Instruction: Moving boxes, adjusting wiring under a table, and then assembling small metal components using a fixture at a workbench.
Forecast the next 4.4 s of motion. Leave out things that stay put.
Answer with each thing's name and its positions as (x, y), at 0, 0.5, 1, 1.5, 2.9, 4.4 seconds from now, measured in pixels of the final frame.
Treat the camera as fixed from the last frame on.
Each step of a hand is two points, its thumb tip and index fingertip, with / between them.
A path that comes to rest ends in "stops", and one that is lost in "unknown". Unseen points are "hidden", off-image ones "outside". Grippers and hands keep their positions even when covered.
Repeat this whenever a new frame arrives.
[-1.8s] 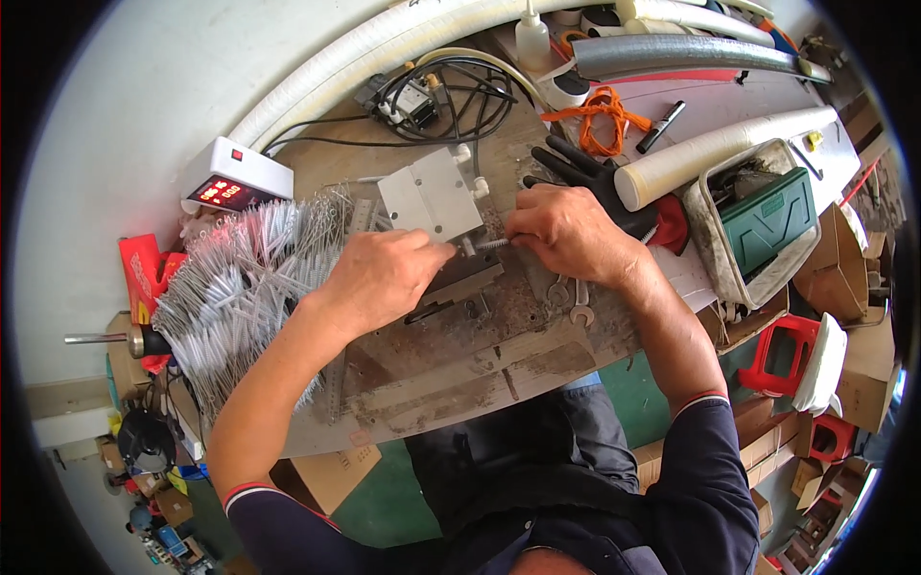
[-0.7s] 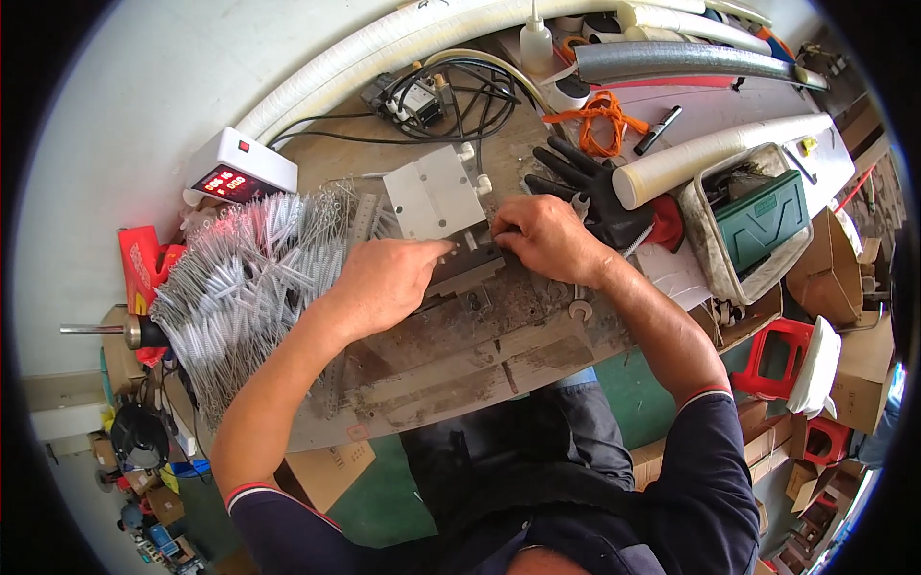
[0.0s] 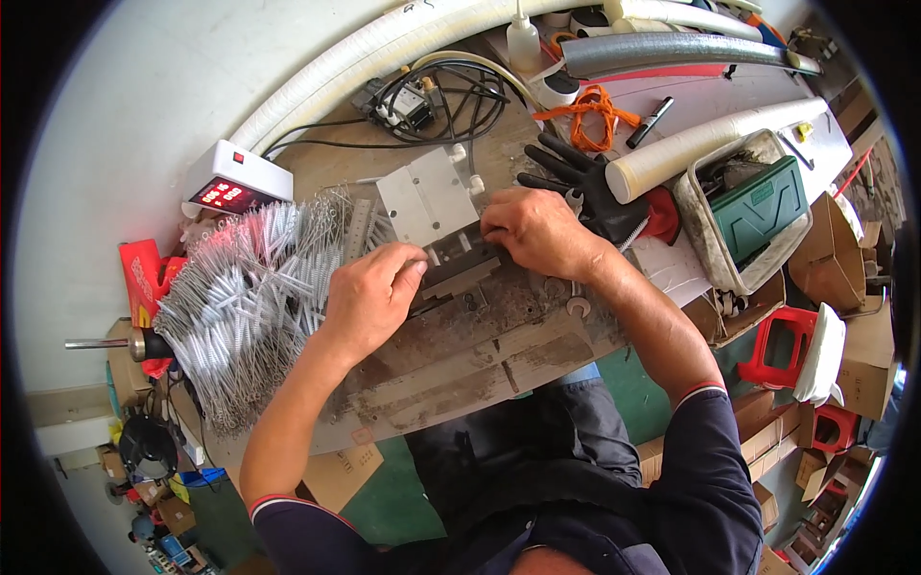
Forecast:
left hand: (423, 265)/(420, 257) (406, 259)/(424, 279) (380, 243)/(413, 257) (380, 249)/(420, 258) (419, 271)/(437, 254) (439, 264)/(442, 254)
right hand: (494, 238)/(493, 229) (494, 242)/(493, 235) (483, 227)/(478, 219) (481, 231)/(473, 226) (501, 238)/(503, 233) (532, 227)/(541, 223)

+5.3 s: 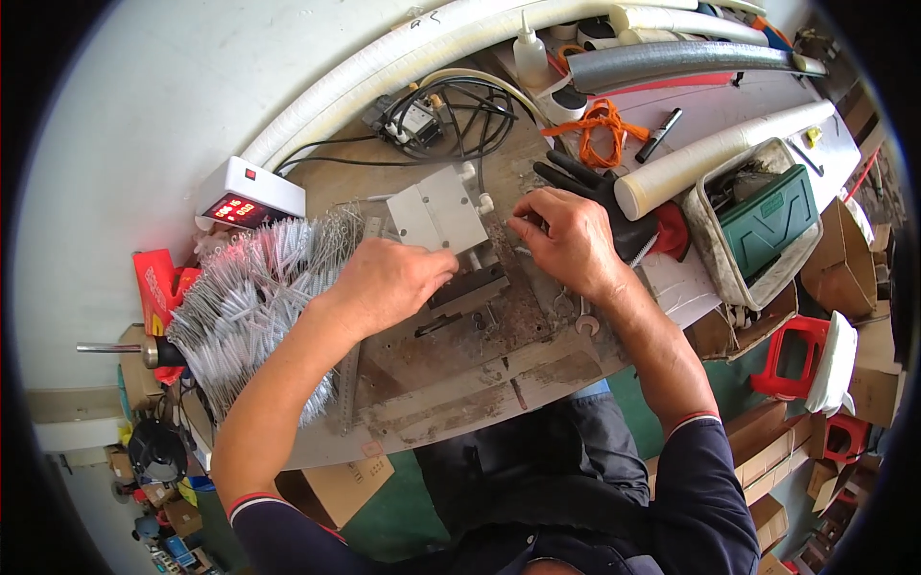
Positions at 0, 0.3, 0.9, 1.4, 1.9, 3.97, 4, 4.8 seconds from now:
small white wire brush: hidden hidden hidden hidden hidden (538, 236) (538, 236) (519, 253)
left hand: (446, 277)/(446, 270) (453, 277)/(451, 275) (470, 259)/(461, 253) (472, 242)/(474, 232) (446, 262)/(442, 263) (434, 277)/(458, 260) (434, 277)/(457, 259) (440, 286)/(443, 269)
right hand: (518, 224)/(525, 212) (518, 227)/(526, 219) (531, 230)/(537, 217) (555, 224)/(556, 205) (536, 235)/(541, 219) (593, 239)/(589, 227) (593, 240)/(590, 228) (547, 246)/(540, 242)

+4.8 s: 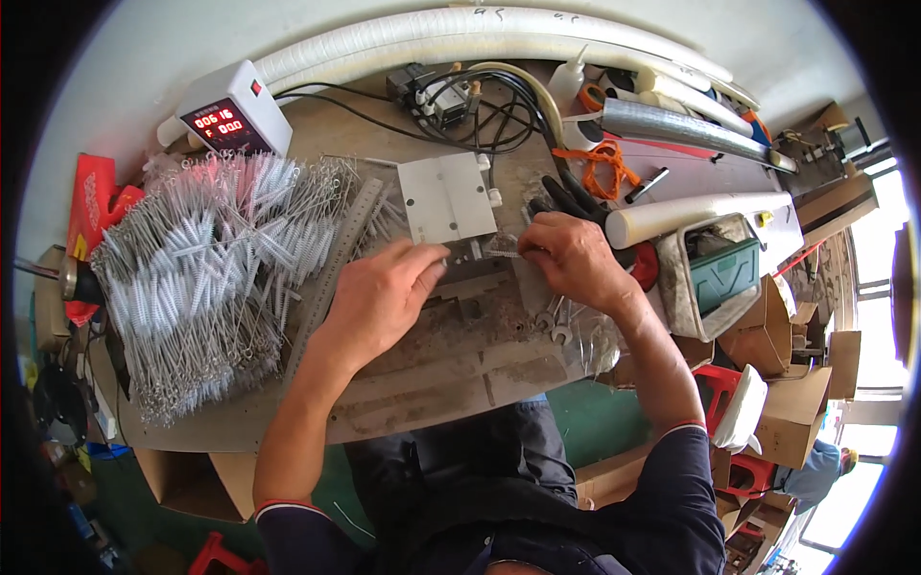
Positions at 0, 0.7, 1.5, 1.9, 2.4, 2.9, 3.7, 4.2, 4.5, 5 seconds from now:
small white wire brush: (501, 254) (492, 256) (482, 259) (479, 258) (490, 253) (485, 253) (483, 250) (498, 252) (507, 252) (522, 254)
left hand: (435, 268)/(439, 251) (459, 289)/(443, 269) (451, 277)/(441, 264) (444, 267)/(437, 258) (428, 267)/(445, 257) (422, 267)/(439, 259) (439, 252)/(445, 246) (459, 247)/(453, 241) (466, 237)/(464, 231) (465, 237)/(459, 228)
right hand: (536, 253)/(531, 248) (515, 253)/(508, 245) (507, 259)/(502, 253) (503, 256)/(496, 251) (518, 253)/(515, 247) (510, 255)/(503, 251) (504, 253)/(498, 245) (523, 247)/(521, 242) (551, 225)/(550, 221) (537, 215)/(547, 204)

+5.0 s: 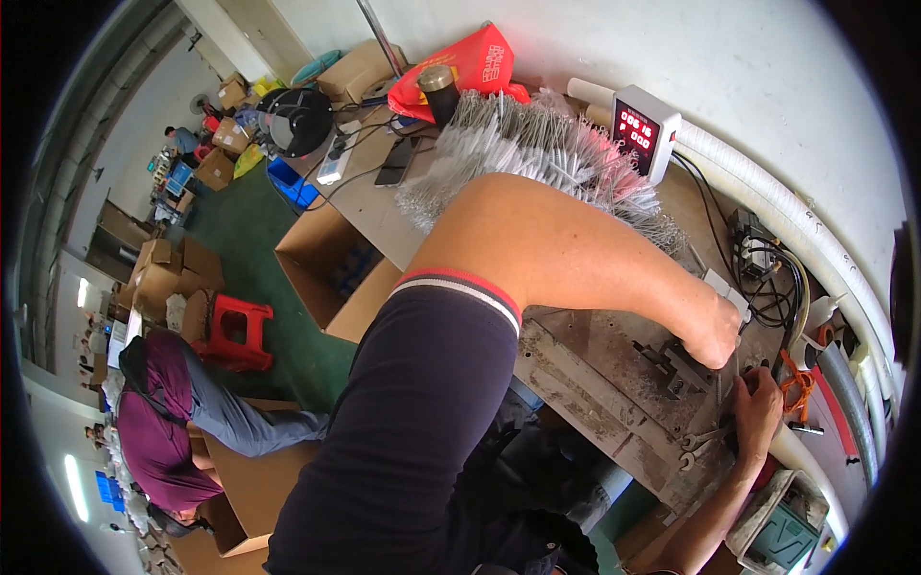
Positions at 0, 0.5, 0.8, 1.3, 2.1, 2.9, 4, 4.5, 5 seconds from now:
small round metal fitting: hidden hidden hidden (685, 341) (582, 443) (567, 454) stops
left hand: (700, 350)/(700, 343) (694, 354)/(693, 345) (677, 340)/(677, 334) (674, 345)/(686, 335) (578, 446)/(594, 434) (563, 455)/(573, 444) stops
right hand: (741, 382)/(752, 381) (742, 386)/(752, 385) (742, 365)/(751, 365) (757, 368)/(760, 365) (592, 457)/(586, 448) (575, 465)/(562, 462) (571, 469)/(555, 467) stops

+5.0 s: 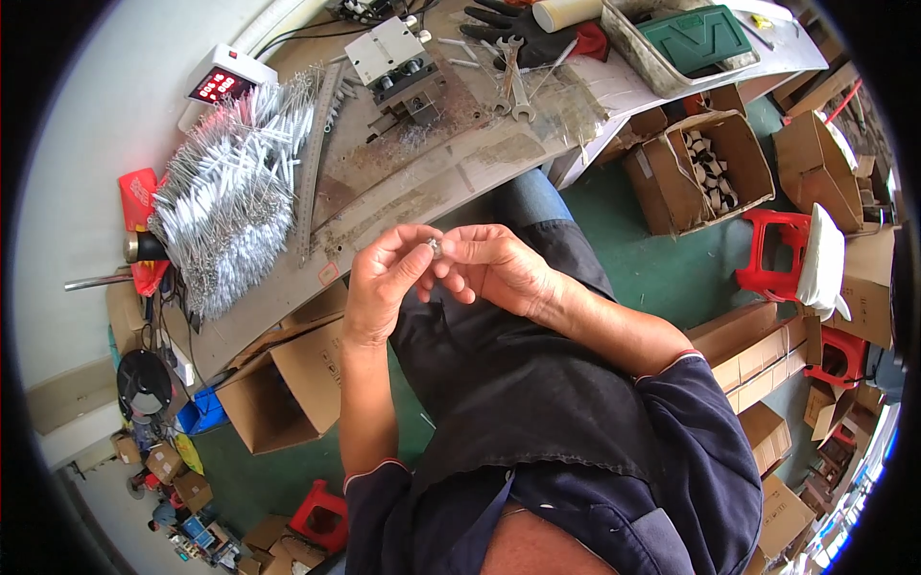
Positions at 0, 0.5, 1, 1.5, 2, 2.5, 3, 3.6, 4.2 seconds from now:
small round metal fitting: (435, 246) (434, 245) (434, 248) (435, 249) (435, 252) (429, 248) (433, 244) (441, 226) (448, 201)
left hand: (426, 246)/(437, 236) (425, 244)/(436, 236) (426, 248)/(436, 240) (428, 249)/(437, 243) (428, 251)/(437, 245) (420, 245)/(429, 239) (428, 246)/(434, 241) (404, 243)/(408, 252) (400, 294)/(391, 285)
right hand: (452, 240)/(442, 259) (450, 239)/(439, 256) (452, 240)/(439, 258) (452, 242)/(441, 258) (452, 244)/(441, 262) (447, 241)/(440, 259) (444, 241)/(441, 258) (455, 223)/(444, 238) (459, 198)/(443, 215)

